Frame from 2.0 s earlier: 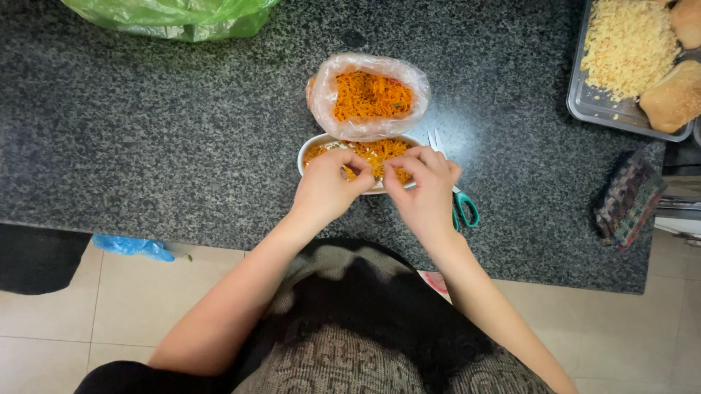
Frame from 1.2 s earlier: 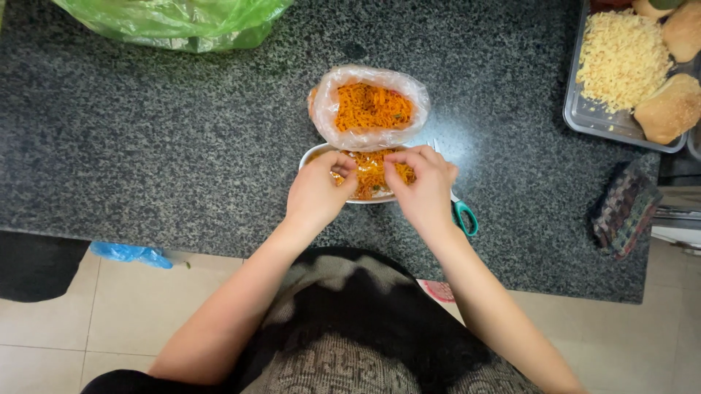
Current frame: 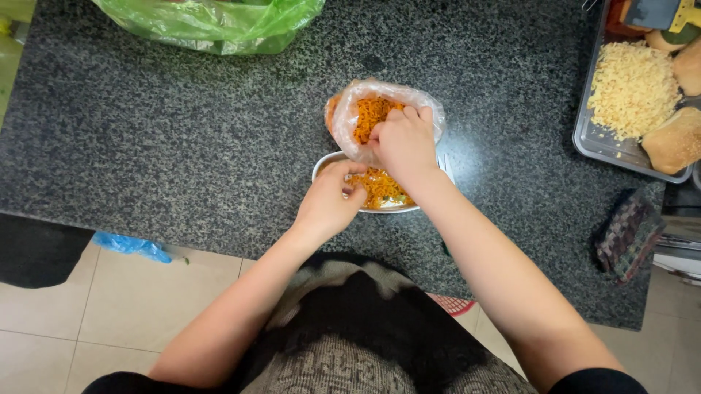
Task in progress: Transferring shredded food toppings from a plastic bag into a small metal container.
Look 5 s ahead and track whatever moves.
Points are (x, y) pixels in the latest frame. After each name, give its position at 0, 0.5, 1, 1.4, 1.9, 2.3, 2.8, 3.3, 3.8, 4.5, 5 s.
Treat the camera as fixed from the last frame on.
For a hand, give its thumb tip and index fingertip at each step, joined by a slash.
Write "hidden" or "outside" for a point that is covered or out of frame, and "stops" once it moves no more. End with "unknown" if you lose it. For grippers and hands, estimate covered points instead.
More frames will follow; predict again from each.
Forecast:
pinch of orange shredded food: hidden (396, 142) (393, 174) (376, 154) (391, 166) (391, 173) (390, 170) (395, 173) (397, 181) (384, 168) (403, 169)
left hand: (359, 192)/(364, 173) (372, 169)/(375, 163) (387, 180)/(386, 174) (371, 161)/(376, 159) (387, 173)/(388, 167) (387, 181)/(388, 176) (384, 175)/(388, 168) (388, 177)/(390, 170) (393, 185)/(389, 181) (379, 173)/(384, 167) (382, 186)/(383, 178)
right hand: (371, 139)/(376, 139) (398, 145)/(399, 143) (401, 181)/(397, 175) (420, 175)/(416, 173) (402, 180)/(403, 173) (411, 184)/(410, 183) (404, 185)/(403, 178) (399, 184)/(396, 183) (398, 181)/(396, 181) (411, 185)/(406, 181) (410, 178)/(403, 179)

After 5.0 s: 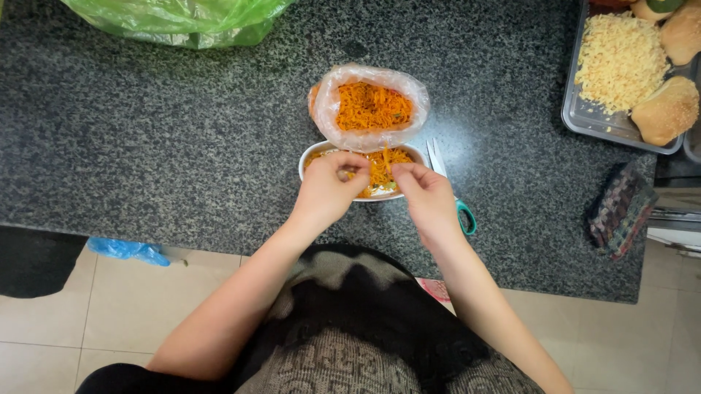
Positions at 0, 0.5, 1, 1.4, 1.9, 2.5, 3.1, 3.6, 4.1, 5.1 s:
pinch of orange shredded food: (387, 160) (379, 170) (380, 175) (371, 150) (373, 156) (382, 168) (388, 167) (382, 168) (365, 156) (385, 169)
left hand: (366, 178)/(367, 170) (372, 176)/(374, 169) (377, 179)/(374, 176) (366, 169)/(371, 164) (370, 173)/(368, 166) (372, 181)/(365, 179) (379, 174)/(379, 172) (377, 175)/(376, 172) (362, 161)/(363, 162) (379, 178)/(375, 173)
right hand: (394, 168)/(387, 170) (383, 178)/(382, 171) (381, 178)/(381, 177) (399, 175)/(402, 171) (390, 169)/(400, 170) (386, 169)/(385, 165) (393, 172)/(390, 170) (385, 172)/(383, 166) (412, 163)/(408, 160) (387, 170)/(387, 164)

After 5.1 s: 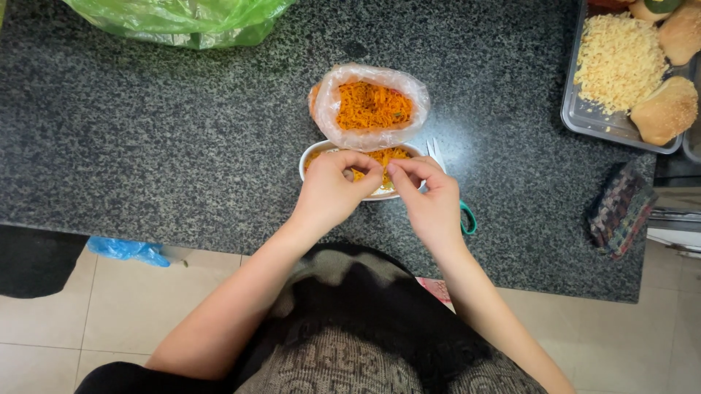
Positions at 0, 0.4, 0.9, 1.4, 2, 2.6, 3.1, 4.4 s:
pinch of orange shredded food: (386, 169) (387, 170) (383, 171) (382, 168) (366, 156) stops
left hand: (380, 177)/(376, 172) (381, 178)/(379, 171) (380, 178)/(374, 175) (376, 171)/(378, 170) (358, 156)/(363, 154) (361, 162)/(364, 157) (365, 164)/(368, 163) (361, 162)/(361, 157)
right hand: (388, 169)/(388, 163) (388, 173)/(387, 167) (384, 171)/(382, 168) (398, 171)/(394, 168) (426, 161)/(422, 159) (373, 172)/(382, 166) (378, 170)/(387, 166) (416, 164)/(410, 161)

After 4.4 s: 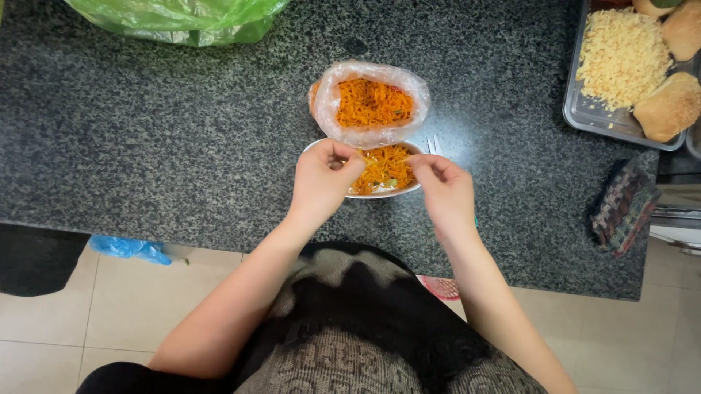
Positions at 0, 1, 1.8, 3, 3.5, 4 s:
left hand: (359, 162)/(359, 157) (363, 118)/(356, 116) (379, 158)/(382, 152) (381, 177)/(387, 172) stops
right hand: (413, 164)/(407, 161) (410, 174)/(407, 165) (399, 167)/(397, 160) (394, 175)/(392, 173) (394, 175)/(390, 171) (392, 174)/(388, 169)

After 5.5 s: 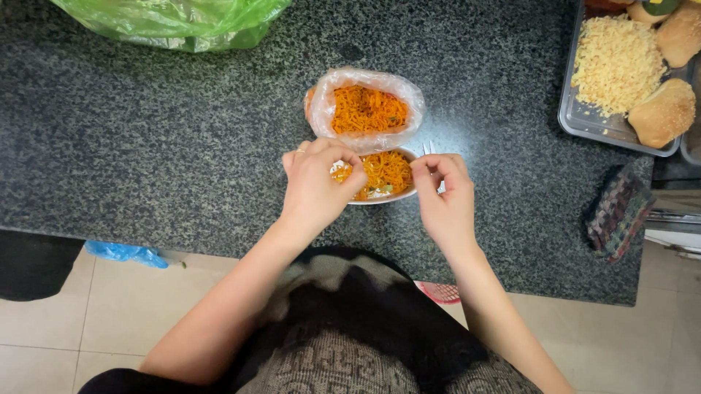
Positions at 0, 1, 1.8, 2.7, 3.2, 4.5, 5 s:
left hand: (361, 170)/(357, 173) (359, 103)/(358, 111) (380, 170)/(379, 159) (388, 175)/(387, 167) (384, 169)/(385, 166) (374, 159)/(374, 154) (375, 158)/(377, 156)
right hand: (417, 165)/(412, 166) (410, 173)/(404, 164) (395, 163)/(391, 156) (398, 167)/(393, 161) (392, 168)/(389, 160) (401, 163)/(399, 156) (395, 161)/(392, 161)

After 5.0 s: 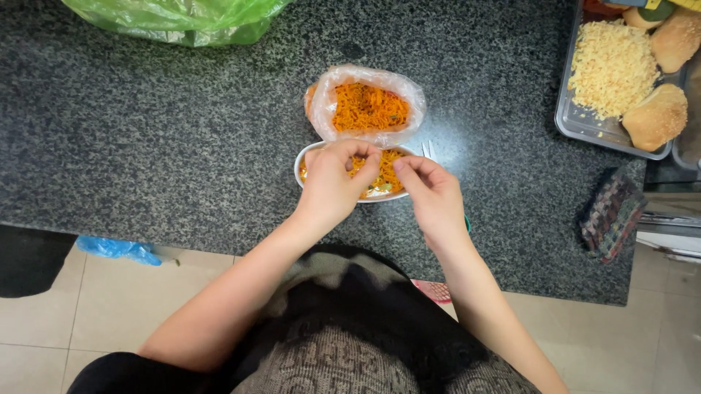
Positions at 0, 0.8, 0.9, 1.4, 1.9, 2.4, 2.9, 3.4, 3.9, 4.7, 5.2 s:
pinch of orange shredded food: (384, 156) (377, 151) (379, 152) (388, 158) (387, 173) (389, 175) (375, 170) hidden hidden hidden hidden
left hand: (376, 161)/(378, 159) (371, 156)/(373, 151) (373, 157)/(376, 152) (380, 163)/(382, 157) (386, 173)/(382, 168) (385, 176)/(381, 177) (374, 174)/(372, 171) (354, 173)/(357, 169) (354, 117)/(359, 115) (378, 101)/(376, 99) (374, 112)/(368, 115)
right hand: (396, 164)/(393, 164) (402, 168)/(394, 162) (395, 168)/(392, 162) (397, 169)/(395, 166) (391, 173)/(389, 169) (394, 173)/(392, 178) (415, 170)/(413, 165) (408, 166)/(405, 163) (408, 171)/(400, 170) (418, 166)/(407, 176) (416, 162)/(402, 182)

